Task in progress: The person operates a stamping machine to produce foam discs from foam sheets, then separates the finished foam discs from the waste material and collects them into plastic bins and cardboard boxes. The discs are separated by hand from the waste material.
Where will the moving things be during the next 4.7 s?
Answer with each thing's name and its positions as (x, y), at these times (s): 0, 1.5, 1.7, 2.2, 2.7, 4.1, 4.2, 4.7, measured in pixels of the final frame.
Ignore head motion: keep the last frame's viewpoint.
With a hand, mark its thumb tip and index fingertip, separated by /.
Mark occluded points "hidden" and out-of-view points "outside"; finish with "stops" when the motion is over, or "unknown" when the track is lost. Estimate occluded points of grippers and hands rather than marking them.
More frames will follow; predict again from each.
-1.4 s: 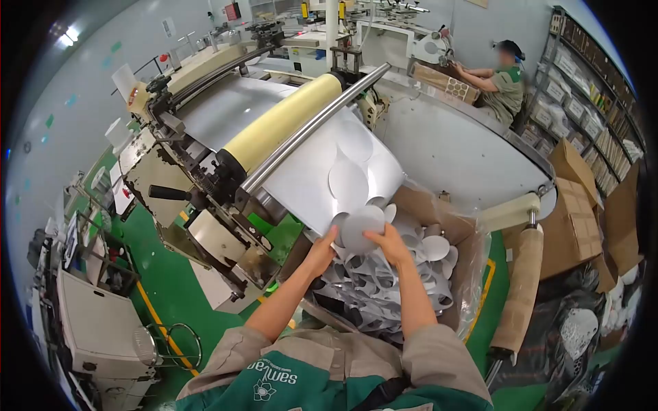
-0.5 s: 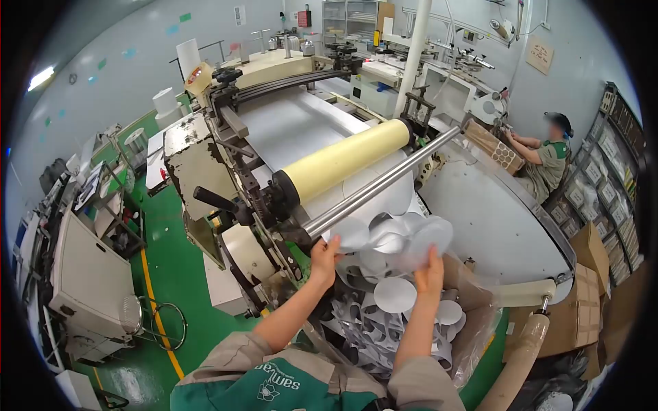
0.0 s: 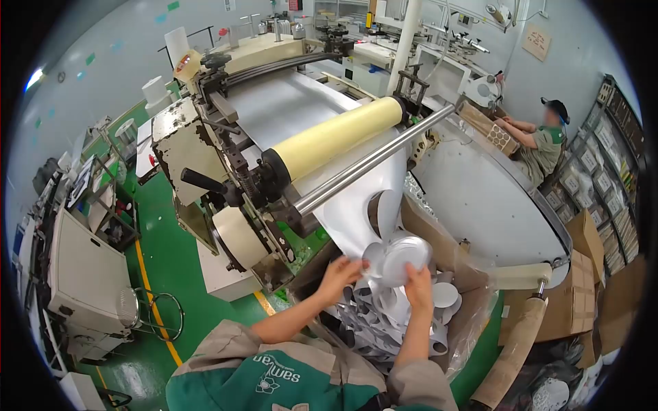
long white die-cut foam sheet: (360, 206) (350, 203) (373, 188) (366, 189) (387, 190) (394, 186) (394, 189) (378, 193)
stack of white foam discs: (405, 260) (404, 226) (347, 215) (405, 234) (376, 228) (369, 213) (354, 202) (413, 235)
left hand: (357, 262)/(361, 258) (314, 202)/(315, 197) (321, 211)/(326, 209) (311, 194)/(315, 188) (326, 211)/(338, 208) (308, 196)/(320, 188) (311, 201)/(324, 196) (310, 207)/(323, 203)
right hand: (408, 265)/(411, 257) (402, 234)/(411, 218) (350, 216)/(354, 197) (407, 241)/(407, 231) (383, 230)/(381, 219) (376, 215)/(375, 207) (357, 207)/(359, 200) (416, 237)/(409, 231)

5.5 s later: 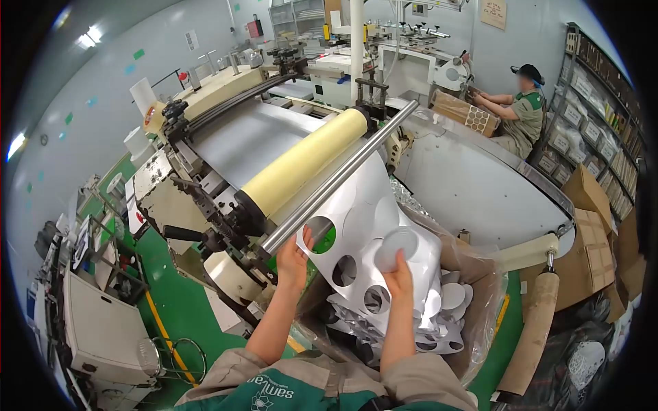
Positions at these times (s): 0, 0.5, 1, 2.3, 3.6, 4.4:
long white die-cut foam sheet: (355, 211) (355, 200) (355, 188) (368, 198) (356, 212) (349, 215)
stack of white foam discs: (397, 250) (333, 246) (344, 228) (330, 238) (409, 305) (399, 265)
left hand: (292, 234)/(299, 226) (306, 244)/(318, 238) (277, 227)/(289, 219) (309, 251)/(316, 244) (290, 237)/(300, 231) (296, 236)/(302, 230)
right hand: (399, 249)/(392, 243) (339, 248)/(338, 237) (347, 231)/(349, 218) (332, 236)/(334, 225) (407, 304)/(416, 304) (399, 265)/(404, 257)

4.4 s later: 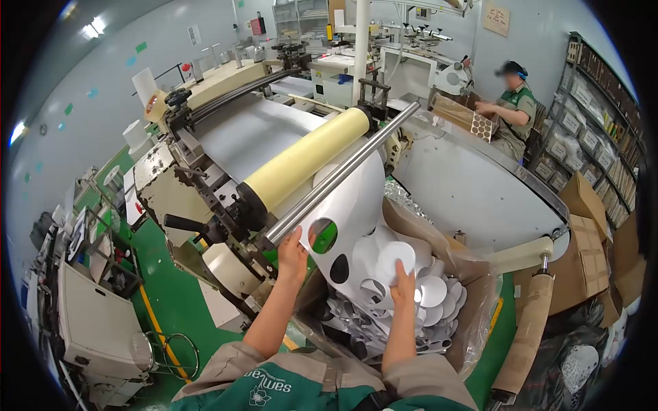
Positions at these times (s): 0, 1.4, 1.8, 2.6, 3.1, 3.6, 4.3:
long white die-cut foam sheet: (350, 211) (352, 196) (342, 204) (354, 201) (352, 210) (350, 204) (351, 199)
stack of white foam discs: (396, 262) (362, 239) (392, 256) (402, 308) (432, 326) (356, 250) (364, 250)
left hand: (296, 229)/(303, 224) (304, 227)/(308, 223) (297, 226)/(299, 218) (288, 223)/(298, 220) (313, 232)/(316, 228) (323, 250)/(334, 247) (312, 232)/(320, 230)
right hand: (397, 262)/(401, 255) (363, 249)/(367, 239) (390, 255)/(396, 244) (403, 306)/(413, 308) (429, 334)/(440, 329) (365, 251)/(368, 240) (371, 254)/(367, 243)

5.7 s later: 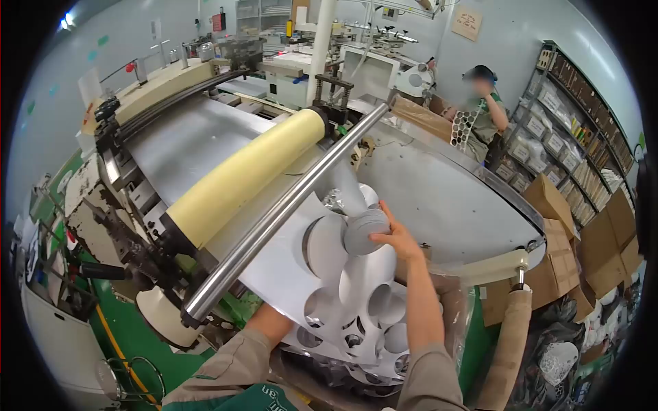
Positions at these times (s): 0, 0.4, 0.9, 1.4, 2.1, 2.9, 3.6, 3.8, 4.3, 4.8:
long white die-cut foam sheet: (303, 252) (308, 257) (303, 260) (294, 258) (295, 222) (300, 239) (296, 231) (299, 239) (329, 276) (336, 300)
stack of white foam discs: (366, 231) (414, 274) (383, 330) (364, 330) (291, 282) (314, 285) (353, 312) (357, 404) outside outside
left hand: (329, 238)/(337, 235) (319, 255)/(330, 251) (308, 311)/(309, 303) (289, 303)/(291, 299) (270, 293)/(278, 293) (242, 275)/(257, 271) (227, 244)/(245, 238) (223, 207)/(235, 204) (312, 272)/(313, 264) (346, 288)/(344, 281)
right hand: (374, 236)/(375, 214) (424, 279)/(430, 269) (385, 333)/(388, 319) (373, 325)/(379, 304) (304, 279)/(305, 261) (326, 282)/(322, 272) (359, 317)/(354, 302) (359, 409)/(366, 399) outside outside

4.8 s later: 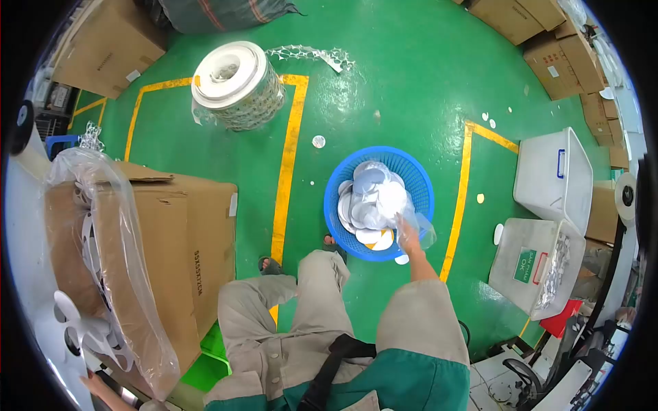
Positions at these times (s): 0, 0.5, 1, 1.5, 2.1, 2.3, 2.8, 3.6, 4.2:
stack of white foam discs: (391, 200) (250, 370) hidden hidden hidden hidden hidden hidden hidden
stack of white foam discs: hidden hidden (43, 315) hidden (62, 362) (46, 304) (49, 325) hidden hidden
left hand: (60, 350)/(64, 346) (74, 371)/(77, 364) (51, 339)/(57, 334) unknown
right hand: (397, 225)/(398, 212) (150, 276)/(145, 266) (42, 316)/(45, 315) unknown

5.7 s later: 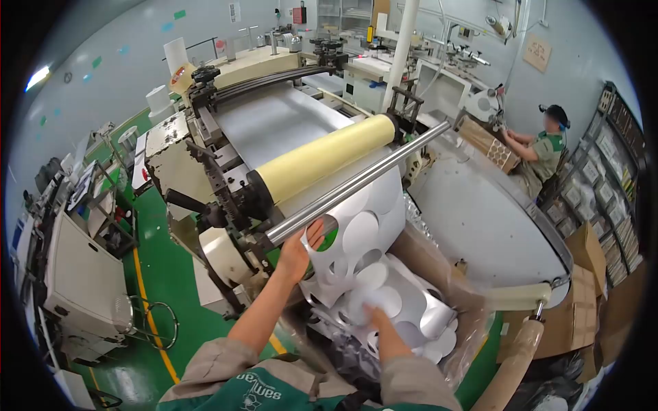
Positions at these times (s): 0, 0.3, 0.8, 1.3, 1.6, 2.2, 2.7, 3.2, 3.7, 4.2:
long white die-cut foam sheet: (358, 221) (355, 222) (367, 209) (367, 206) (351, 212) (362, 209) (336, 229) (365, 210) (361, 223) (355, 213)
stack of white foam discs: (370, 305) (397, 379) (344, 236) (350, 232) (381, 236) (340, 237) (363, 215) (353, 246) (389, 308) (409, 307)
left hand: (300, 224)/(315, 219) (307, 225)/(315, 219) (319, 235)/(326, 233) (314, 234)/(320, 228) (300, 227)/(310, 223) (318, 246)/(328, 240) (289, 213)/(300, 205) (315, 245)/(328, 239) (309, 240)/(315, 237) (315, 243)/(318, 241)
right hand: (362, 306)/(368, 301) (375, 347)/(378, 348) (357, 245)/(359, 241) (359, 235)/(362, 228) (384, 236)/(383, 227) (346, 235)/(346, 228) (365, 215)/(366, 204) (360, 251)/(354, 246) (398, 312)/(399, 309) (435, 259)/(440, 259)

